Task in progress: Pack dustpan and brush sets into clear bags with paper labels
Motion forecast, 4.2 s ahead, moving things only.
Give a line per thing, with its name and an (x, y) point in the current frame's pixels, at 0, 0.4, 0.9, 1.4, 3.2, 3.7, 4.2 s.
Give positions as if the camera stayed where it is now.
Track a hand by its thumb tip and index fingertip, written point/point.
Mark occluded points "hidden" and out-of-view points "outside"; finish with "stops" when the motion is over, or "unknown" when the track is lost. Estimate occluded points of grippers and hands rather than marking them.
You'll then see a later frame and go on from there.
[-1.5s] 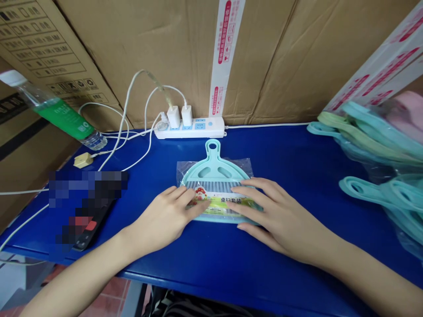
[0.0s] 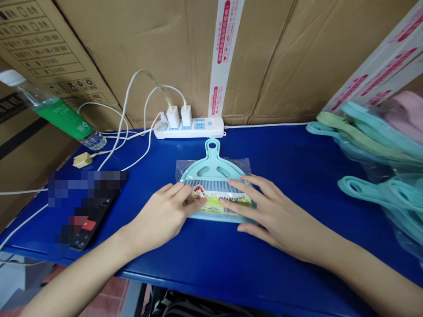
light blue dustpan: (213, 188) (213, 188) (213, 188) (213, 188) (208, 177) (192, 163) (179, 159)
light blue hand brush: (213, 178) (213, 178) (213, 178) (213, 178) (199, 171) (185, 158) (172, 155)
clear plastic bag: (214, 188) (214, 188) (214, 188) (214, 188) (208, 182) (192, 168) (179, 163)
colorful paper label: (215, 202) (215, 202) (215, 202) (215, 202) (221, 186) (204, 168) (191, 161)
stack of bagged teal dustpan sets: (404, 206) (404, 206) (404, 206) (404, 206) outside outside (409, 221)
left hand: (184, 205)/(204, 200) (181, 202)/(201, 200) (168, 196)/(191, 201) (171, 196)/(181, 202) (186, 212)/(194, 196) (184, 196)/(182, 184) (179, 190)/(174, 180)
right hand: (231, 223)/(220, 203) (235, 218)/(222, 204) (245, 216)/(229, 205) (261, 206)/(250, 205) outside outside outside

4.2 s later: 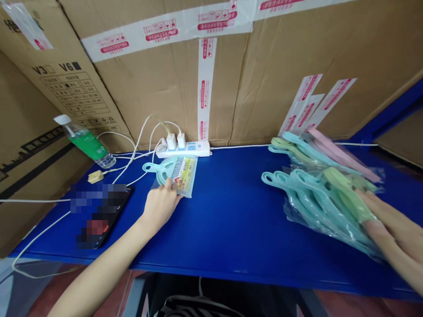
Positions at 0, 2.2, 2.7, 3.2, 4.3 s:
stack of bagged teal dustpan sets: (324, 207) (237, 225) stops
stack of bagged pink, blue and green dustpan sets: (317, 153) hidden hidden (229, 163) (234, 162)
bagged green dustpan set: (352, 197) (273, 226) stops
left hand: (177, 195)/(173, 188) (173, 195)/(174, 185) (174, 195)/(174, 188) (174, 193)/(174, 188) (182, 211)/(180, 218)

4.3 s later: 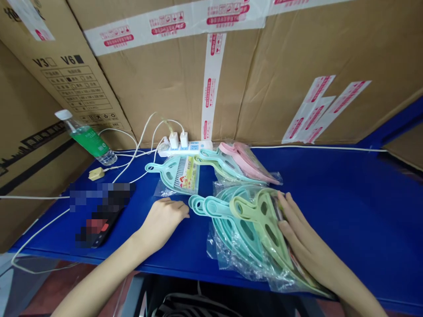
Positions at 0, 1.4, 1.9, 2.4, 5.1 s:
stack of bagged teal dustpan sets: (241, 229) (223, 227) stops
bagged green dustpan set: (275, 231) (255, 229) stops
left hand: (183, 213)/(181, 220) (181, 183)/(176, 186) (174, 184)/(176, 180) (181, 183)/(176, 186) (182, 188)/(182, 187)
right hand: (279, 220)/(273, 192) (269, 166)/(273, 174) unknown

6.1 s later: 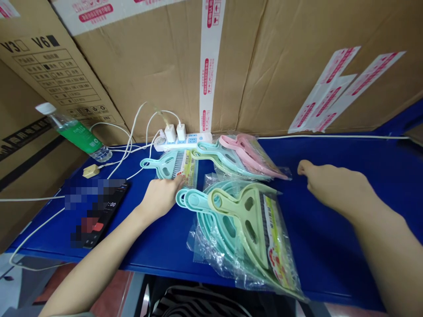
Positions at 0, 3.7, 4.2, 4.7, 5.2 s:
light blue hand brush: (172, 164) (172, 164) (172, 164) (172, 164) (163, 168)
stack of bagged teal dustpan sets: (222, 228) hidden (352, 214) stops
bagged green dustpan set: (258, 229) hidden (396, 202) stops
left hand: (179, 185)/(178, 185) (219, 151)/(222, 148) (194, 148)/(192, 140) (174, 188)/(173, 176) (167, 185)/(174, 182)

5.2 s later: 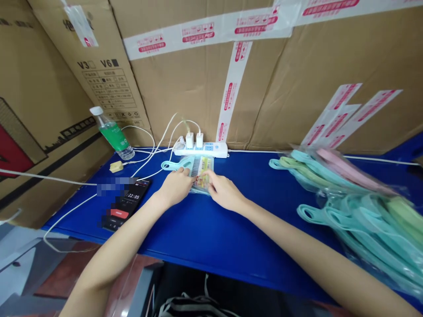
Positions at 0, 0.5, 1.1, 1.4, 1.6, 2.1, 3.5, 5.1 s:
light blue dustpan: (196, 170) (195, 175) (197, 182) (198, 183) (199, 184) (201, 184) (183, 187) (250, 179)
light blue hand brush: (190, 166) (193, 168) (195, 177) (196, 178) (197, 178) (200, 179) (182, 180) (246, 174)
clear plastic bag: (198, 173) (199, 179) (200, 186) (200, 187) (201, 187) (205, 188) (188, 194) (168, 172)
colorful paper label: (204, 173) (206, 176) (207, 180) (207, 181) (208, 182) (211, 183) (222, 177) (223, 174)
left hand: (190, 182)/(194, 181) (199, 204)/(203, 191) (176, 179)/(183, 171) (179, 178)/(184, 167) (181, 176)/(186, 166) (183, 175)/(189, 164) (167, 165)/(177, 161) (146, 156)/(148, 154)
right hand: (201, 187)/(201, 180) (223, 186)/(217, 187) (218, 190)/(209, 184) (217, 188)/(209, 183) (215, 189)/(210, 184) (220, 183)/(209, 178) (220, 170)/(219, 168) (271, 176)/(268, 181)

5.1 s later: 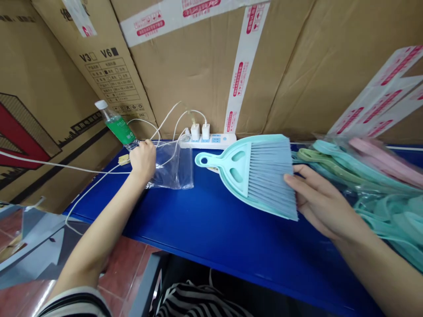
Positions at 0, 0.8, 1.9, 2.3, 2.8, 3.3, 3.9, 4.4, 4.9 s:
light blue dustpan: (256, 174) (249, 181) (236, 186) (243, 183) (264, 149) (270, 149) (274, 147) stops
light blue hand brush: (248, 170) (240, 178) (228, 185) (240, 190) (263, 198) (268, 187) (264, 187) (299, 195) (299, 195)
clear plastic bag: (172, 166) (156, 154) stops
colorful paper label: (213, 169) (213, 169) (213, 169) (213, 169) (213, 169) (213, 169) (212, 156) (204, 154) (204, 154)
left hand: (146, 150)/(150, 148) (173, 193)/(195, 178) (210, 194)/(200, 193) (219, 203)/(211, 194) (235, 141)/(233, 139) (244, 141)/(245, 133) (200, 158)/(209, 157) (355, 185)/(358, 178) outside
right hand: (281, 172)/(278, 177) (270, 180)/(270, 182) (257, 183)/(255, 178) (226, 218)/(239, 218) (253, 211)/(258, 224) (251, 201)/(258, 207) (239, 201)/(250, 202) outside unknown

